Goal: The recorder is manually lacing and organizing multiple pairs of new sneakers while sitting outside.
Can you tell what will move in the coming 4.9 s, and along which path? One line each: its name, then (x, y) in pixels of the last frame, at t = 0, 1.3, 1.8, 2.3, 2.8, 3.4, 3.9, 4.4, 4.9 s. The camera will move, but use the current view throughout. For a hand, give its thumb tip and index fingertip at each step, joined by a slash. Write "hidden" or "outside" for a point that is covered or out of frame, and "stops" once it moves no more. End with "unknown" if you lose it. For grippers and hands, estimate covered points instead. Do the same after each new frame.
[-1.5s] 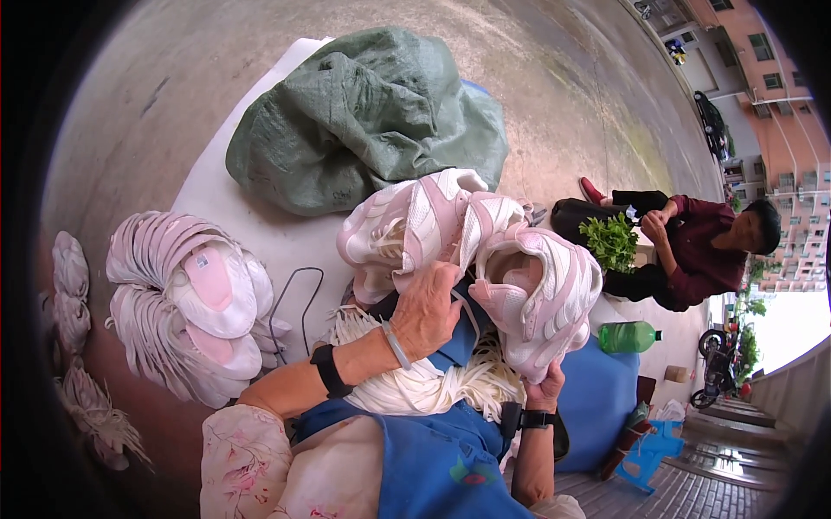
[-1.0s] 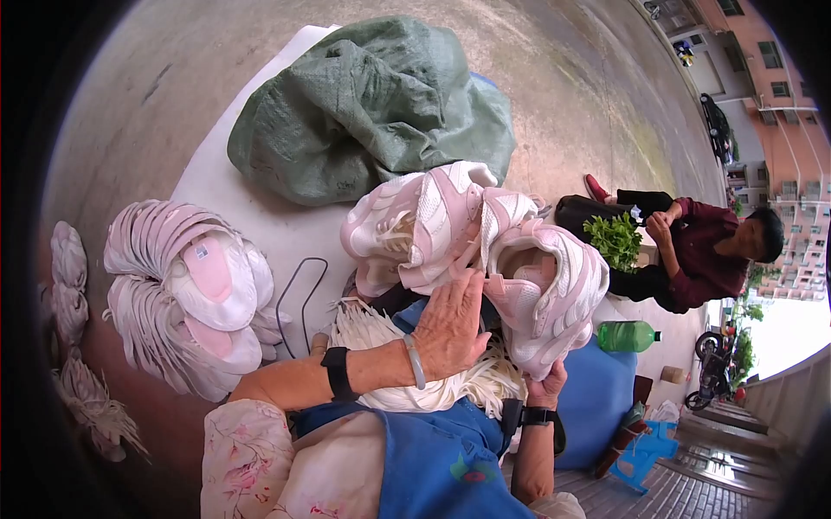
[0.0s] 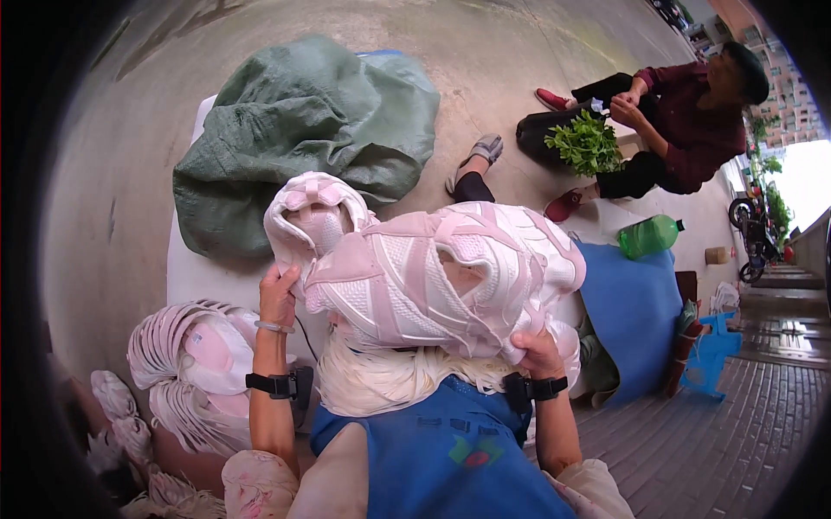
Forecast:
stack of pink and white sneaker uppers: (441, 279) (458, 260) (473, 245) (464, 226) (469, 242) (469, 239) (468, 249) (470, 251) (473, 261)
stack of pink and white sneaker uppers: (316, 227) (291, 260) stops
left hand: (296, 265)/(298, 264) (359, 247)/(363, 218) (386, 228)/(394, 220) (401, 262)/(396, 223) (403, 279)/(407, 240) (386, 288)/(343, 215) (380, 296)/(337, 227) (388, 299)/(372, 285) (382, 326)/(382, 310)
right hand: (518, 336)/(511, 294) (476, 352)/(505, 312) (510, 304)/(524, 271) (532, 262)/(536, 230) (483, 320)/(495, 288) (518, 268)/(516, 254) (526, 271)/(522, 256) (494, 314)/(505, 283) (528, 281)/(528, 255)

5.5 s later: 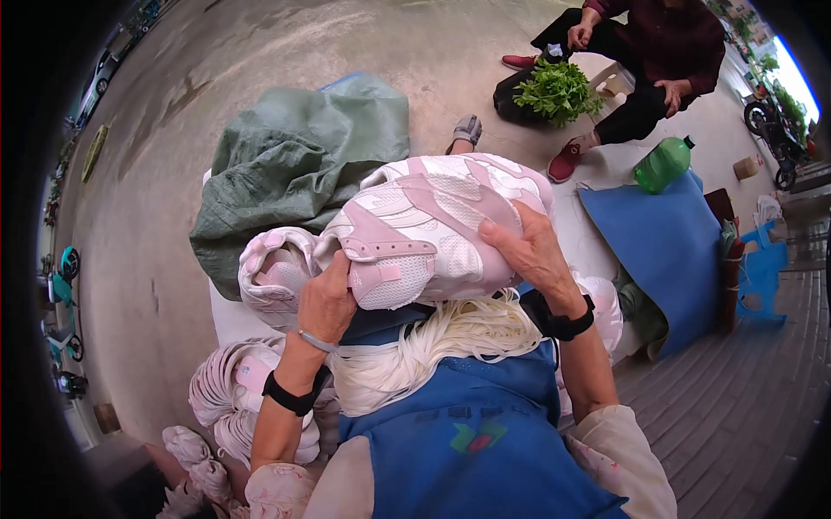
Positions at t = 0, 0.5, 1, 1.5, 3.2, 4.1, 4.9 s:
stack of pink and white sneaker uppers: (435, 227) (448, 224) (438, 229) (440, 232) (440, 214) stops
left hand: (362, 278)/(353, 245) (386, 273)/(377, 235) (412, 302)/(409, 285) (367, 274)/(361, 246) (390, 263)/(384, 254) (403, 261)/(399, 259) (398, 235)/(390, 233)
right hand: (486, 236)/(487, 207) (496, 280)/(509, 256) (495, 244)/(508, 221) (492, 243)/(494, 225) (514, 169)/(501, 165) (533, 181)/(517, 175) (527, 183)/(511, 177)

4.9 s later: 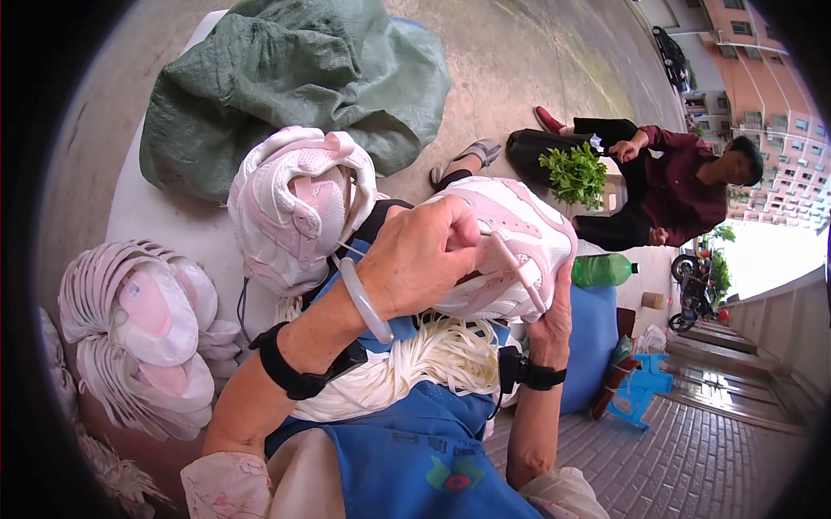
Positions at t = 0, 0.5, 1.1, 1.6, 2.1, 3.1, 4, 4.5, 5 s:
stack of pink and white sneaker uppers: (500, 247) (482, 256) (482, 251) (488, 253) (484, 253) (481, 277) (488, 273) (470, 250) (453, 242)
left hand: (472, 256)/(463, 247) (382, 254)/(399, 211) (371, 270)/(378, 225) (371, 274)/(386, 257) (370, 253)/(375, 236) (409, 337)/(442, 266) (499, 238)/(482, 214) (479, 200)/(449, 186) (457, 173)/(439, 172)
right hand: (567, 262)/(546, 242) (566, 282)/(548, 259) (544, 278)/(544, 259) (537, 278)/(539, 258) (534, 289)/(519, 270) (514, 265)/(497, 280) (523, 272)/(534, 251) (523, 227)/(532, 205) (517, 256)/(490, 261)

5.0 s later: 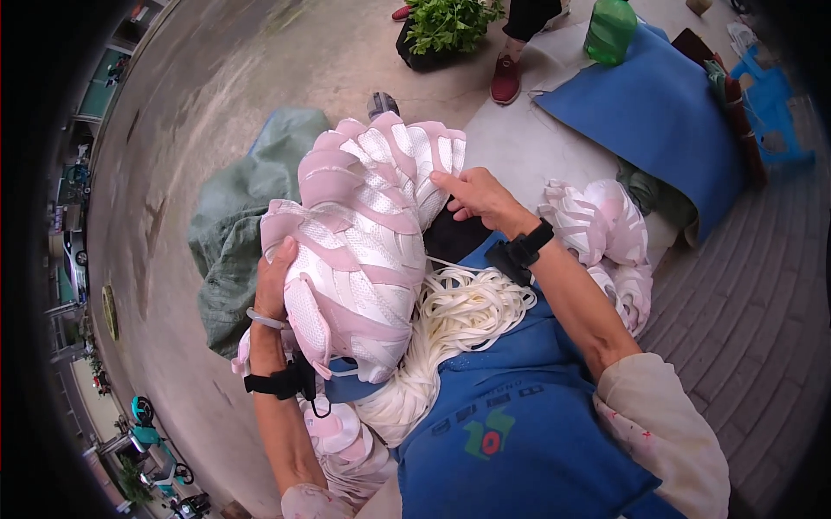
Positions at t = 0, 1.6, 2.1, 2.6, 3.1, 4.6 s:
stack of pink and white sneaker uppers: (361, 247) (332, 282) (316, 287) (319, 294) (346, 264) (344, 271)
left hand: (287, 242)/(301, 236) (266, 259)/(285, 246) (341, 378)/(322, 368) (346, 374)/(324, 350) (392, 374)/(371, 358) (429, 336)/(394, 290)
right hand: (428, 175)/(437, 192) (389, 253)/(406, 231) (361, 219)/(385, 200) (355, 225)/(387, 212) (355, 205)/(373, 196) (378, 225)/(384, 179)

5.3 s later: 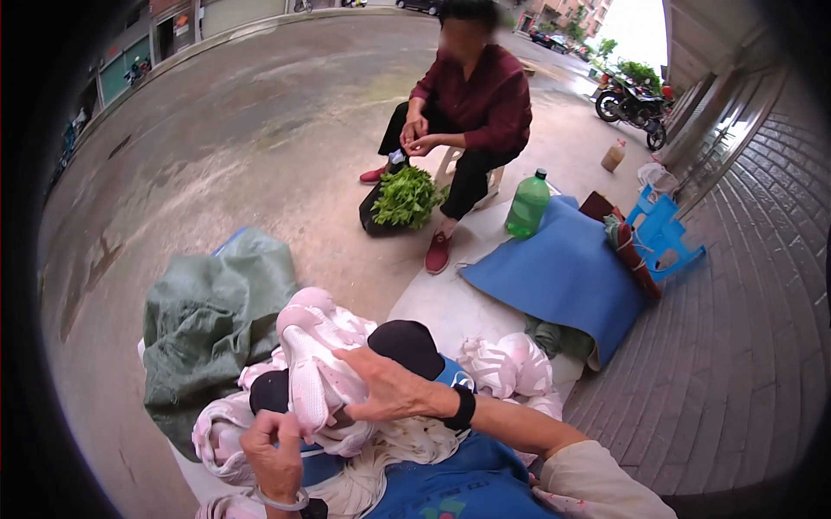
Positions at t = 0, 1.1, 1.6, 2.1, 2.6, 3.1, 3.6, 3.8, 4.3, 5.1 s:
stack of pink and white sneaker uppers: (325, 363) (330, 363) (332, 365) (335, 362) (341, 363) stops
bundle of white shoelaces: (390, 454) (390, 454) (390, 454) (390, 454) (390, 454) (390, 454) (400, 468) (422, 457) (455, 440) (409, 450)
left hand: (299, 418)/(303, 422) (342, 407)/(329, 375) (340, 400)/(332, 369) (343, 392)/(336, 364) (340, 384)/(330, 360) (332, 422)/(327, 408) (323, 448)/(323, 441) (360, 464)/(359, 453) (462, 467)/(460, 416) (480, 460)/(481, 423)
right hand: (355, 405)/(342, 350) (364, 401)/(356, 360) (373, 406)/(357, 365) (373, 400)/(369, 371) (375, 410)/(372, 379) (434, 448)/(415, 411) (476, 462)/(453, 455) (505, 442)/(479, 430) (501, 408)/(497, 406) (497, 422)/(490, 418)

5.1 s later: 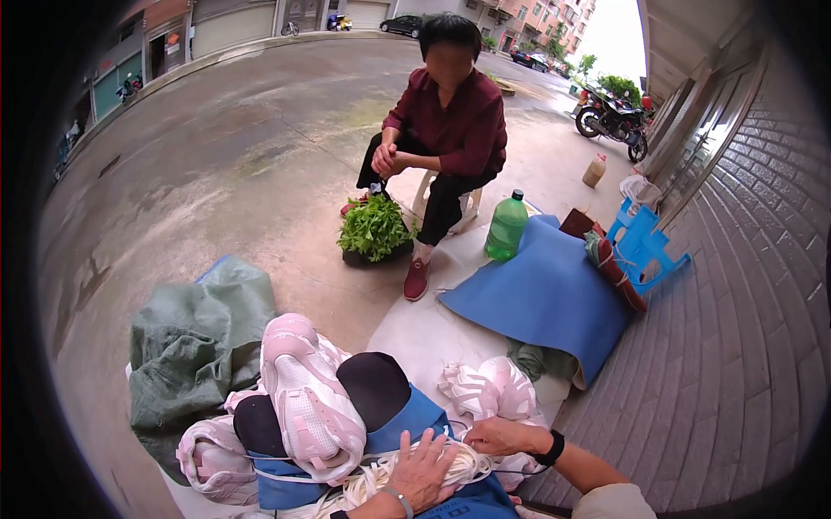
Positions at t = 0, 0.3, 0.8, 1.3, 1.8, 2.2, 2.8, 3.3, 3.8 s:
bundle of white shoelaces: (383, 477) (383, 478) (385, 487) (406, 470) (391, 493) stops
single white shoelace: hidden (477, 434) (528, 396) (553, 333) (446, 367) (303, 425) (254, 419) (295, 414) (301, 464)
left hand: (458, 486)/(455, 449) (463, 480)/(457, 445) (465, 481)/(460, 448) (445, 483)/(449, 445) (449, 402)/(426, 340) (215, 353)/(268, 368) (247, 418)/(244, 417) (316, 425)/(290, 414) (297, 509)/(302, 516)
right hand: (474, 448)/(466, 444) (488, 453)/(476, 443) (553, 356)/(555, 357) (601, 258)/(592, 261) (459, 289)/(419, 300) (339, 463)/(314, 433) (335, 430)/(342, 385) (353, 429)/(349, 388) (377, 432)/(375, 432)

